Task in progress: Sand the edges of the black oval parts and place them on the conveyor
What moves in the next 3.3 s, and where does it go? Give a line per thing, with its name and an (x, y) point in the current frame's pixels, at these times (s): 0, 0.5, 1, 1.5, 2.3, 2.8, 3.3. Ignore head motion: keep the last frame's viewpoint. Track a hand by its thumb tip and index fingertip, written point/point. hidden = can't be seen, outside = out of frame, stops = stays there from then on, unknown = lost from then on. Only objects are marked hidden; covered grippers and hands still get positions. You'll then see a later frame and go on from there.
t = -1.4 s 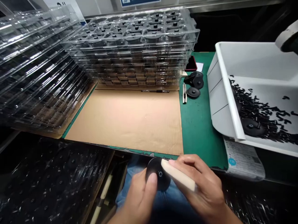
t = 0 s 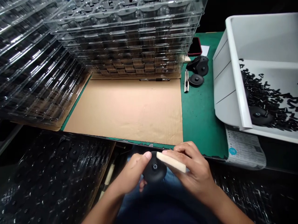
black oval plastic part: (155, 167) (153, 169) (150, 153) (150, 162) (155, 166) (154, 164) (156, 151)
cream sanding pad: (171, 162) (171, 166) (177, 160) (167, 156) (161, 158) (159, 160) (166, 165)
left hand: (152, 152)/(149, 182) (146, 142)/(155, 164) (142, 148)/(159, 153) (143, 145)/(156, 170) (146, 149)/(160, 177) (145, 149)/(161, 169) (150, 154)/(155, 139)
right hand: (169, 162)/(164, 151) (169, 171)/(164, 166) (168, 163)/(166, 153) (165, 157)/(162, 148) (162, 159)/(157, 148) (161, 158)/(151, 150) (160, 166)/(156, 157)

